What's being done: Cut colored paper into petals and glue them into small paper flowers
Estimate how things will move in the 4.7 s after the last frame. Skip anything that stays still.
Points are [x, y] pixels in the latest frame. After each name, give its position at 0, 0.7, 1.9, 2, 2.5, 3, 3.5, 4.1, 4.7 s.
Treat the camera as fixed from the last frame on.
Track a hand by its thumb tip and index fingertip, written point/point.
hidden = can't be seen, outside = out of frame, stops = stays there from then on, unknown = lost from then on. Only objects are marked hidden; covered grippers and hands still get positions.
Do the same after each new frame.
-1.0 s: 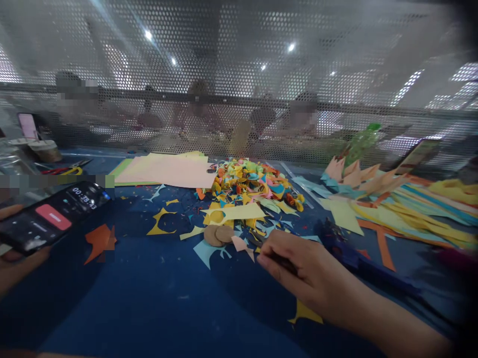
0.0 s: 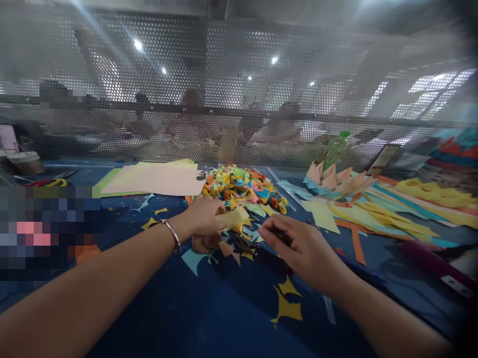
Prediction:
small dark scissors: [276, 234] [264, 237] hidden hidden hidden hidden hidden hidden hidden
pale yellow paper strip with cutouts: [233, 218] [198, 198] stops
small peach and yellow paper flower: hidden hidden [237, 223] [237, 225] [236, 226] [238, 230] [237, 230] [239, 235] [238, 235]
left hand: [225, 224]/[223, 218] [193, 192]/[196, 187] [232, 231]/[246, 208] [232, 234]/[246, 210] [230, 236]/[245, 209] [231, 238]/[251, 213] [231, 239]/[249, 215] [232, 242]/[252, 221] [237, 243]/[253, 216]
right hand: [262, 230]/[269, 243] [252, 234]/[258, 244] [246, 219]/[250, 234] [245, 221]/[248, 236] [243, 224]/[247, 238] [244, 226]/[249, 240] [242, 225]/[250, 241] [242, 233]/[246, 242] [245, 237]/[243, 241]

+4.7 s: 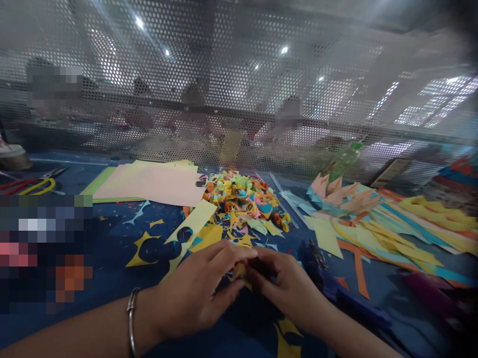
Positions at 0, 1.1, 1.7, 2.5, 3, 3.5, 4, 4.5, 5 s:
small peach and yellow paper flower: [240, 271] [240, 263] [234, 291] [239, 282] [238, 282] [241, 274] [240, 275] stops
left hand: [240, 284]/[260, 257] [238, 260]/[240, 263] [235, 285]/[236, 274] [242, 265]/[235, 254] [245, 272]/[236, 254] [239, 264]/[233, 258] [244, 270]/[236, 260] [234, 269]/[234, 270] [226, 271]/[237, 281]
right hand: [247, 270]/[244, 274] [249, 268]/[246, 276] [246, 291]/[239, 286] [248, 284]/[245, 285] [248, 285]/[243, 286] [251, 278]/[246, 282] stops

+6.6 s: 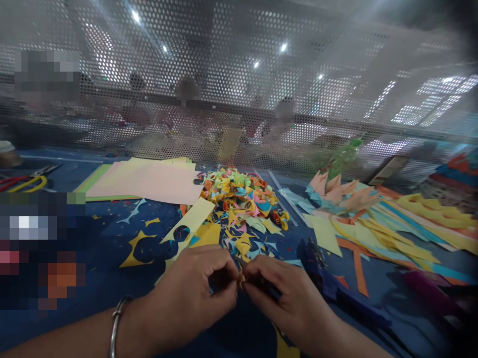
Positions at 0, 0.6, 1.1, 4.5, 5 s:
small peach and yellow paper flower: [240, 279] [240, 281] [237, 294] [243, 288] [242, 284]
left hand: [230, 285]/[235, 292] [229, 285]/[233, 290] [225, 302]/[227, 305] [239, 288]/[238, 296] [234, 283]/[239, 284]
right hand: [247, 283]/[251, 292] [247, 284]/[246, 291] [249, 301]/[246, 310] unknown

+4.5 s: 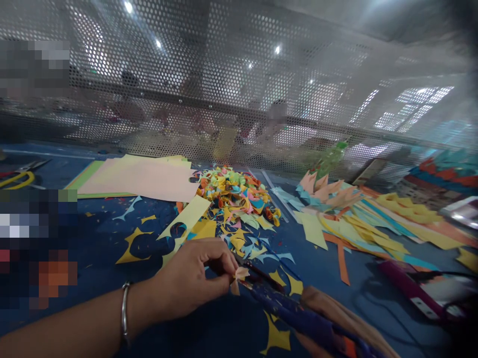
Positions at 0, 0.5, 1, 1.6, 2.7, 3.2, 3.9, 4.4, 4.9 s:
small dark scissors: [258, 274] [258, 274] [258, 274] [258, 274] [248, 264] [249, 245] [253, 243] [257, 251] [256, 268]
pale yellow paper strip with cutouts: [187, 217] [187, 217] [187, 217] [187, 217] [187, 217] [187, 217] [187, 217] [197, 205] [187, 208]
small peach and yellow paper flower: [239, 278] [237, 275] [222, 247] [220, 241] [197, 213] [208, 222] [237, 286] [231, 298] [231, 298]
blue hot glue gun: hidden hidden [322, 256] [315, 263] [304, 241] stops
left hand: [236, 278]/[235, 285] [231, 274]/[235, 275] [221, 248]/[218, 247] [219, 242]/[216, 245] [202, 215]/[198, 216] [209, 222]/[206, 225] [227, 288]/[232, 297] [201, 231]/[205, 226] [182, 220]/[187, 204]

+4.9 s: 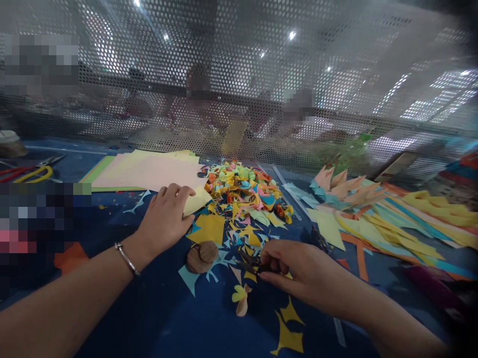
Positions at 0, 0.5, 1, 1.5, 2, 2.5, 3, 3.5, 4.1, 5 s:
small dark scissors: [267, 266] [271, 263] [268, 247] [267, 246] [271, 237] [281, 237] [279, 239] [271, 238] [272, 246] [272, 251]
pale yellow paper strip with cutouts: [194, 202] [193, 193] [186, 194] [170, 201] stops
golden yellow paper piece: [208, 229] [208, 229] [208, 229] [212, 230] [210, 229] [217, 220] [239, 237] [223, 230] [225, 234] [227, 240]
left hand: [189, 214]/[194, 198] [178, 206]/[192, 201] [190, 216]/[192, 216] [203, 228]/[204, 223] [198, 223]/[202, 218] [212, 214]/[214, 188] [246, 239]/[236, 211] [238, 234]/[230, 225] [242, 240]/[237, 231] [244, 243]/[240, 241]
right hand: [267, 273]/[267, 271] [270, 269]/[272, 271] [270, 251]/[281, 258] [270, 248]/[280, 256] [274, 243]/[285, 250] [270, 239]/[272, 232] [261, 239]/[270, 249] [263, 242]/[263, 247] [259, 249]/[269, 259] [259, 250]/[271, 265]

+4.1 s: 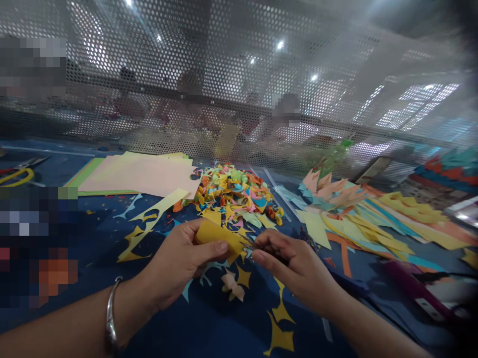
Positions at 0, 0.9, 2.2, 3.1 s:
small dark scissors: [264, 249] [264, 253] [265, 259] [266, 258]
golden yellow paper piece: [220, 239] [222, 245] [227, 255] [232, 256]
left hand: [236, 244]/[230, 235] [238, 246]/[233, 244] [245, 256]/[244, 250] [248, 258]/[246, 262]

